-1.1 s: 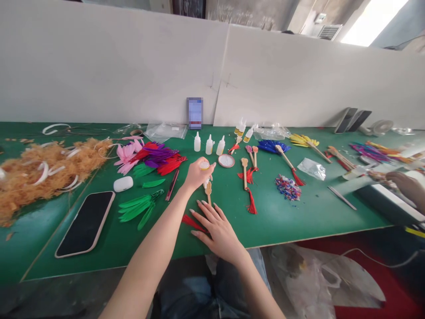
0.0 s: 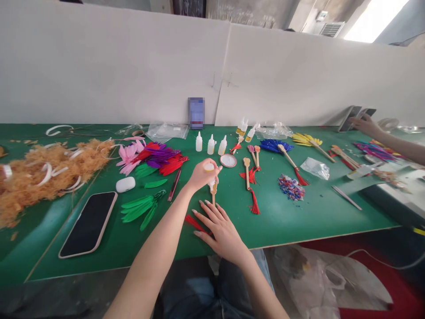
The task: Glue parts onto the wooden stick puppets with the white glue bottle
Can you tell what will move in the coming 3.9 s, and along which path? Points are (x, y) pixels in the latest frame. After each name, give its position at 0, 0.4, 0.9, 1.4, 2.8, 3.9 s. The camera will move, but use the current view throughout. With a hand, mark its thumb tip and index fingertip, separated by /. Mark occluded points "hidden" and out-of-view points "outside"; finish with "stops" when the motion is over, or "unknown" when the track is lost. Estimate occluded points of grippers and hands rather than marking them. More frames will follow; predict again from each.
left hand: (220, 165)/(214, 168) (216, 162)/(211, 166) (223, 167)/(217, 170) (223, 164)/(216, 166) (212, 155)/(206, 167) (226, 166)/(217, 171)

